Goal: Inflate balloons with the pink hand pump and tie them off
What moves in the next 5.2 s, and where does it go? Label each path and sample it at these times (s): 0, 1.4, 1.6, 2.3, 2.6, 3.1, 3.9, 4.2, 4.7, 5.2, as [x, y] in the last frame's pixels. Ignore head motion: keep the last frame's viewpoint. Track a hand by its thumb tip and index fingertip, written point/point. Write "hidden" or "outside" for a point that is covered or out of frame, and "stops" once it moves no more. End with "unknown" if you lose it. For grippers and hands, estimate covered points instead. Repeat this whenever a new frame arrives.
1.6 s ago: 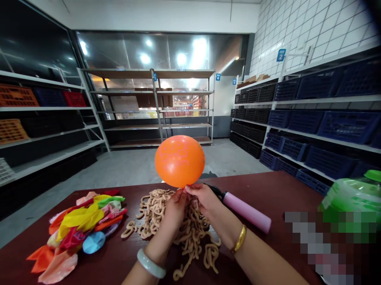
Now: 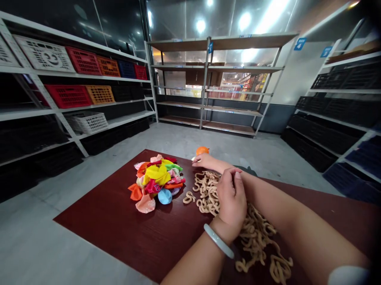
green balloon: hidden [243, 182] [236, 177] [231, 175] [237, 176] [245, 178] [248, 178] [250, 176] [253, 182] [200, 149]
pink hand pump: [361, 247] [361, 247] [335, 236] [309, 220] [309, 218] [309, 219] [311, 221] [313, 222] [310, 220] [294, 212]
left hand: [237, 175]/[242, 172] [250, 177]/[255, 175] [241, 172]/[247, 172] [232, 171]/[239, 172] [245, 173]/[248, 176] [260, 181]/[258, 180] [265, 185]/[264, 182] [267, 183]/[264, 177] [272, 186]/[268, 184] [213, 158]/[218, 162]
right hand: [195, 161]/[196, 161] [266, 193]/[261, 180] [295, 214]/[303, 203] [282, 215]/[285, 205] [281, 216]/[286, 206] [278, 218]/[283, 209] [279, 220]/[281, 208] [279, 220]/[279, 207] [274, 216]/[277, 202] [271, 211]/[277, 203]

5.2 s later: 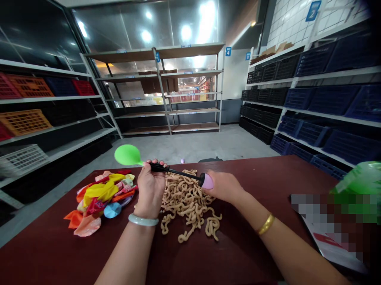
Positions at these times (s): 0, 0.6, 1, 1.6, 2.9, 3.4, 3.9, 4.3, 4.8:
green balloon: [128, 155] [161, 157] [160, 153] [162, 156] [127, 163] [156, 161] [127, 159] [146, 165] [125, 158]
left hand: [148, 160]/[150, 162] [181, 166]/[184, 168] [180, 165]/[182, 159] [178, 163]/[183, 168] [151, 159]/[151, 164] [181, 169]/[184, 172] [154, 158]/[154, 164] [175, 167]/[177, 172] [156, 159]/[157, 165]
right hand: [205, 188]/[210, 180] [199, 192]/[205, 182] [198, 194]/[199, 182] [199, 194]/[202, 181] [207, 184]/[214, 176] [201, 188]/[208, 180] [207, 184]/[214, 177] [203, 189]/[209, 181] [206, 187]/[212, 180]

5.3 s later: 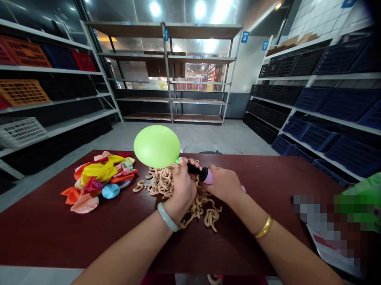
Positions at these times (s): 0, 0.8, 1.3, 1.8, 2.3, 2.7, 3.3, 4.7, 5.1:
green balloon: [157, 146] [119, 140] [150, 149] [121, 137] [154, 140] [121, 134] [148, 145] [133, 132] [113, 138]
left hand: [185, 156]/[186, 162] [157, 149]/[162, 155] [181, 154]/[184, 161] [153, 143]/[157, 149] [186, 155]/[190, 161] [155, 141]/[158, 147] [184, 159]/[188, 164] [175, 149]/[176, 155] [157, 145]/[160, 151]

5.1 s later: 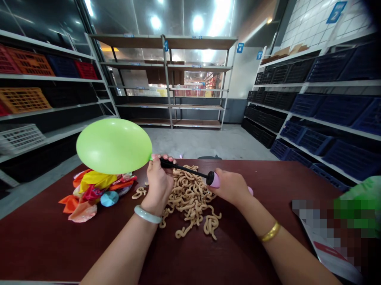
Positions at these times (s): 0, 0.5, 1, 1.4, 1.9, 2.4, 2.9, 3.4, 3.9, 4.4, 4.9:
green balloon: [114, 146] [145, 145] [109, 144] [144, 151] [114, 140] [136, 142] [118, 137] [134, 150] [162, 150] [125, 146] [153, 144]
left hand: [157, 152]/[159, 158] [185, 162]/[188, 168] [152, 150]/[155, 156] [182, 162]/[185, 167] [162, 152]/[165, 158] [181, 160]/[183, 166] [168, 152]/[168, 158] [165, 156]/[170, 162] [184, 158]/[182, 164] [149, 147]/[155, 154] [188, 162]/[191, 168]
right hand: [208, 185]/[217, 179] [201, 187]/[210, 180] [209, 184]/[217, 177] [204, 188]/[212, 182] [204, 185]/[213, 178] [202, 188]/[211, 182] [204, 186]/[213, 180] [206, 188]/[214, 179] [201, 186]/[209, 175] [208, 186]/[216, 176] [205, 188]/[212, 179]

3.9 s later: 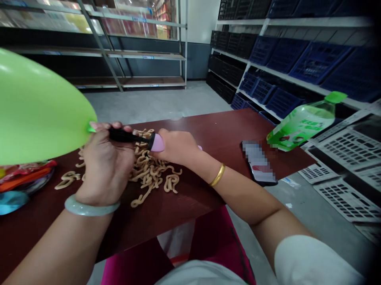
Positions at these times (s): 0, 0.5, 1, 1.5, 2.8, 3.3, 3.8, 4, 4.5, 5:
green balloon: [39, 109] outside outside hidden outside outside [2, 90] [89, 56] outside hidden
pink hand pump: [158, 142] [163, 139] [164, 145] [159, 140] [158, 147] [189, 134] [203, 142] stops
left hand: [109, 120]/[105, 129] [12, 109]/[37, 121] [113, 124]/[124, 132] [48, 109]/[68, 122] [106, 125]/[108, 127] [83, 124]/[82, 124] [123, 126]/[131, 120] [134, 131]/[145, 130] [104, 122]/[108, 123] outside
right hand: [151, 152]/[161, 138] [160, 149]/[170, 136] [157, 152]/[166, 141] [157, 151]/[167, 139] [152, 157]/[147, 137] [184, 138]/[186, 129] [139, 132]/[141, 140] [126, 133]/[137, 146] [103, 128]/[115, 138] [78, 143]/[80, 144]

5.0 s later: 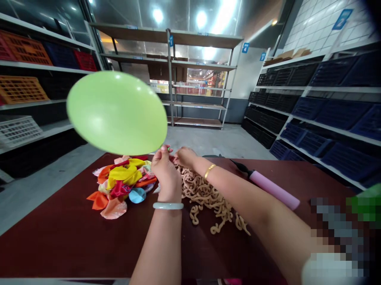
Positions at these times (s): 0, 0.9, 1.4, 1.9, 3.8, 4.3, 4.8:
green balloon: [117, 113] [147, 116] [211, 129] [221, 133] [226, 126] [225, 128] [226, 133]
beige string tie: hidden [215, 153] [222, 164] [225, 163] [219, 165] [215, 167] [218, 162]
left hand: [164, 145]/[168, 148] [176, 144]/[179, 151] [226, 162]/[223, 168] [224, 162]/[223, 172] [215, 157]/[210, 165] [210, 151]/[205, 163] [219, 159]/[221, 165]
right hand: [176, 163]/[177, 164] [201, 138]/[201, 140] [221, 161]/[220, 162] [229, 162]/[225, 164] [207, 156]/[204, 164] [212, 160]/[212, 163] [222, 162]/[219, 165]

